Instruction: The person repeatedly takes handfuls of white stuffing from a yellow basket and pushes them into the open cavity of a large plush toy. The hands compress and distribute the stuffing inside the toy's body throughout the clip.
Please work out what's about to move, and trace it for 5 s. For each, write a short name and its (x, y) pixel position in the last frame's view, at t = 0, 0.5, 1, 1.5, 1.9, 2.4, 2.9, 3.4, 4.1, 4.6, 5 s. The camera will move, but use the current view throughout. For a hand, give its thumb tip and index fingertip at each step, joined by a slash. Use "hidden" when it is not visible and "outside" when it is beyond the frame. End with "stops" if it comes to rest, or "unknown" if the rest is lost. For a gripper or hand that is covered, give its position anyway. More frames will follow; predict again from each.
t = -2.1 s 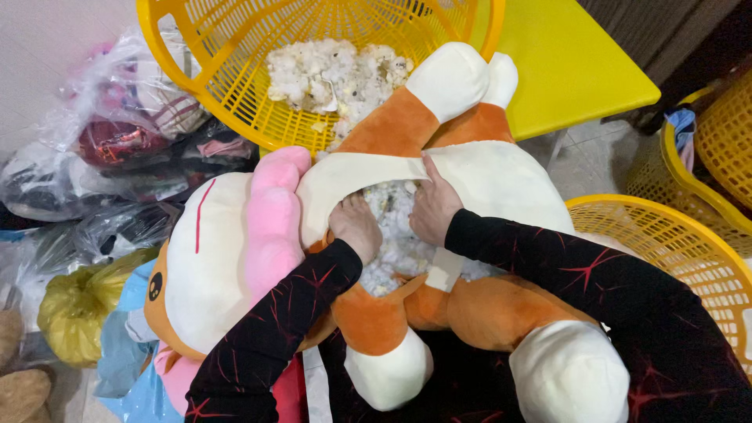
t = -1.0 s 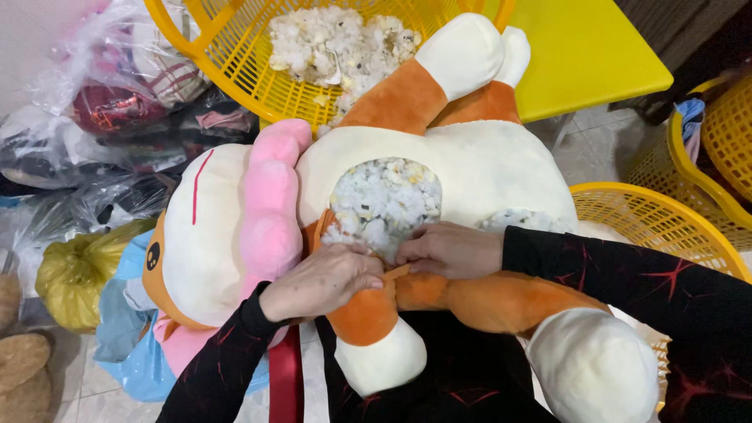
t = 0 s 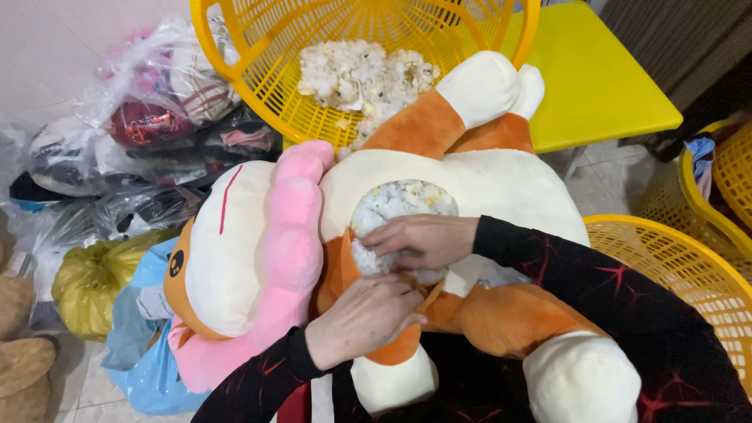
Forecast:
left hand: (422, 322)/(407, 311) (383, 245)/(366, 224) (390, 251)/(394, 223) (402, 275)/(383, 263) (403, 238)/(411, 202) (393, 208)/(389, 212) (354, 86)/(354, 88) (340, 109)/(340, 110) (363, 132)/(358, 128) (356, 123)/(348, 108) (380, 146)/(374, 126)
right hand: (402, 266)/(378, 257) (410, 225)/(396, 202) (432, 257)/(418, 229) (442, 282)/(471, 258) (445, 243)/(426, 212) (438, 230)/(434, 223) (391, 52)/(395, 55) (388, 91)/(407, 96) (379, 104)/(382, 100) (398, 82)/(400, 56) (385, 144)/(382, 118)

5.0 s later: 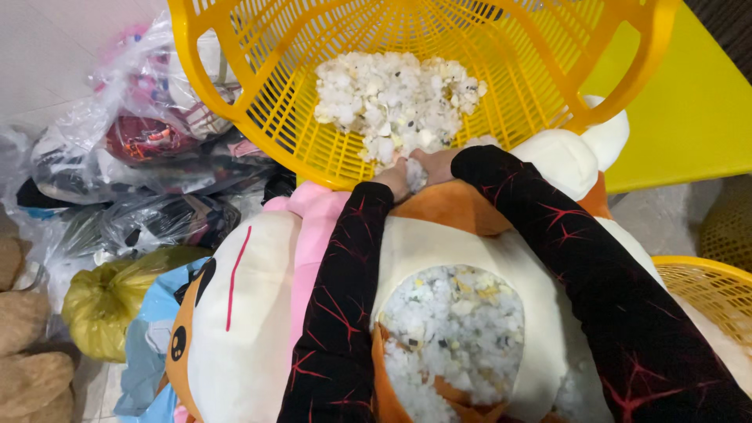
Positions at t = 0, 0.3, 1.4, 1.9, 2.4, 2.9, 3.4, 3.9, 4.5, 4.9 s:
large orange and white plush toy: (451, 338) (451, 338) (451, 338) (451, 338) (451, 338) (440, 352) (448, 353) (441, 340) (433, 322) (434, 341)
large clump of white stuffing: (411, 170) (397, 104) (415, 109) (411, 76) (484, 305) (467, 387) hidden hidden hidden hidden
left hand: (409, 189)/(401, 162) (392, 141)/(378, 105) (387, 109)/(382, 96) (386, 84)/(377, 69) (452, 334)/(456, 299) outside (433, 330)/(442, 291) (441, 417)/(461, 364) (452, 397)/(437, 365) outside/(448, 385)
right hand: (418, 203)/(413, 161) (415, 137)/(429, 76) (452, 86)/(458, 82) (457, 66)/(465, 64) (514, 319)/(496, 269) outside/(493, 406) (534, 407)/(506, 347) outside/(500, 420) outside/(492, 374) outside

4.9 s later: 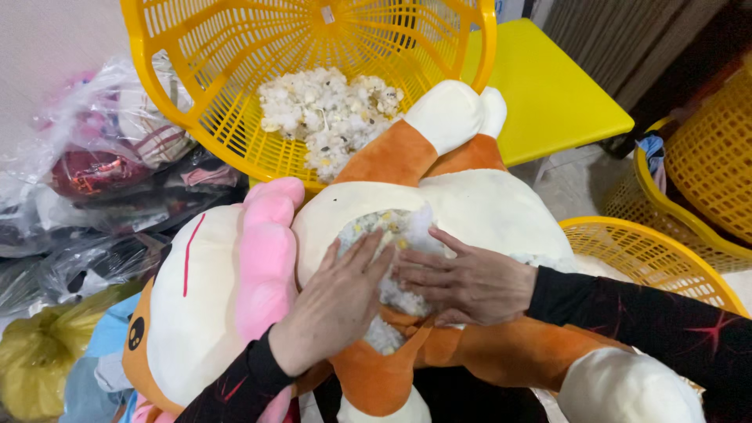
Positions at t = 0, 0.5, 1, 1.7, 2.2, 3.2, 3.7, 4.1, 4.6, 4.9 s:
large orange and white plush toy: (388, 270) (384, 268) (388, 289) (393, 279) (395, 279) (391, 269) (391, 277) (386, 271) stops
left hand: (376, 298)/(387, 247) (404, 323)/(382, 299) (410, 295)/(400, 263) (377, 292)/(395, 244) (389, 281)/(383, 237) (395, 264)/(389, 218) (388, 264)/(387, 223) (408, 319)/(406, 271) (394, 322)/(388, 295) (396, 311)/(405, 277)
right hand: (437, 322)/(413, 288) (434, 303)/(408, 271) (416, 289)/(399, 252) (435, 337)/(402, 287) (433, 317)/(416, 279) (415, 268)/(403, 225) (417, 270)/(408, 237) (445, 329)/(417, 258) (449, 334)/(413, 270) (446, 338)/(417, 288)

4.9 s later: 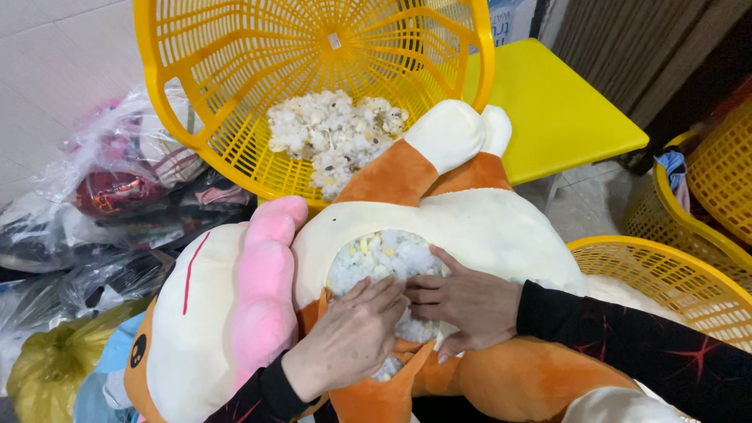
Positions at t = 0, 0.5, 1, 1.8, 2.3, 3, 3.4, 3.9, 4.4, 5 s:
clump of speckled white stuffing: hidden hidden hidden hidden hidden (361, 150) (337, 121) (362, 161) (391, 268) (384, 262)
left hand: (387, 335)/(398, 299) (400, 324)/(403, 292) (409, 296)/(396, 252) (437, 312)/(433, 257) (354, 176)/(351, 175) (349, 165)/(351, 163) (328, 109)/(319, 111) (345, 155)/(346, 148) (360, 300)/(369, 270) (353, 304)/(370, 262)
right hand: (439, 363)/(411, 311) (431, 321)/(414, 276) (433, 315)/(422, 274) (471, 270)/(453, 230) (423, 224)/(421, 215) (374, 144)/(378, 120) (346, 130)/(363, 83) (384, 161)/(368, 146) (425, 277)/(408, 251) (442, 302)/(388, 286)

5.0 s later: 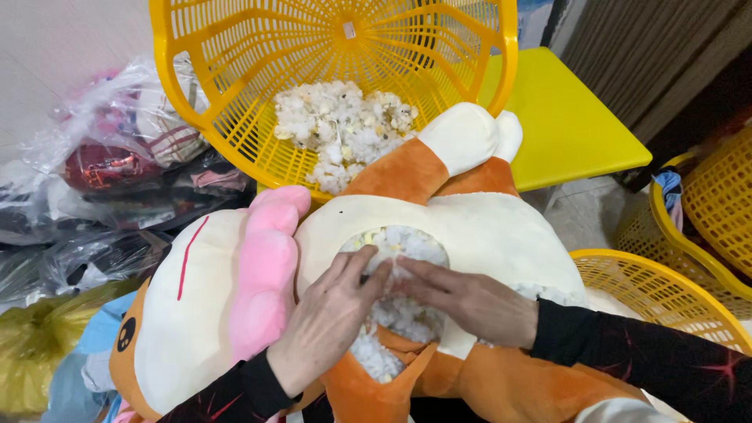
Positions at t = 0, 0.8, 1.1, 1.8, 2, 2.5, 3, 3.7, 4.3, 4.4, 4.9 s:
left hand: (362, 302)/(382, 260) (398, 368)/(367, 356) (402, 406)/(339, 373) (390, 421)/(361, 361) (382, 421)/(342, 370) (393, 378)/(371, 313) (383, 422)/(355, 369) (376, 341)/(367, 313) (367, 298)/(371, 263) (356, 298)/(366, 267) (374, 358)/(402, 326)
right hand: (449, 305)/(396, 285) (433, 370)/(399, 324) (430, 381)/(421, 333) (428, 377)/(383, 284) (427, 373)/(387, 286) (428, 376)/(387, 329) (430, 383)/(394, 372) (414, 345)/(393, 289) (404, 304)/(390, 259) (415, 308)/(401, 267) (473, 347)/(452, 332)

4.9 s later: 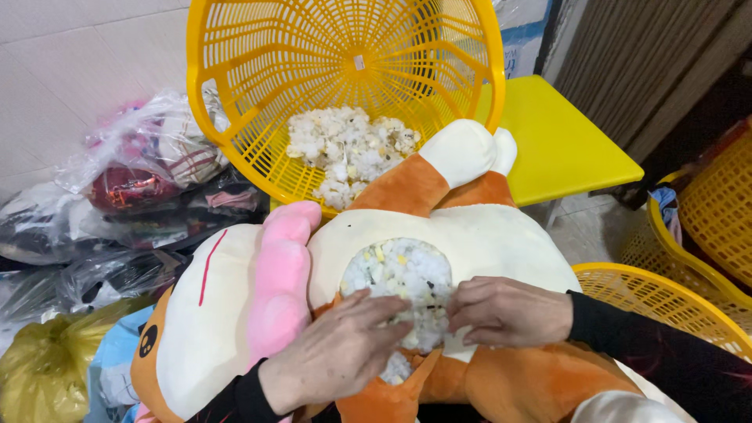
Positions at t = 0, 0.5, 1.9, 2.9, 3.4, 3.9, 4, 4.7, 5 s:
small tuft of white stuffing: hidden hidden hidden (384, 135) (395, 259) hidden hidden hidden hidden
left hand: (381, 355)/(407, 325) (422, 382)/(412, 347) (334, 189)/(332, 191) (377, 136)/(378, 125) (368, 275)/(378, 267) (398, 335)/(382, 297) (398, 334)/(384, 297) (348, 239)/(358, 239) (354, 199)/(339, 177)
right hand: (476, 347)/(456, 334) (467, 380)/(441, 354) (371, 182)/(375, 172) (393, 138)/(391, 131) (424, 278)/(408, 262) (420, 350)/(403, 290) (422, 350)/(405, 292) (394, 240)/(406, 233) (356, 193)/(369, 190)

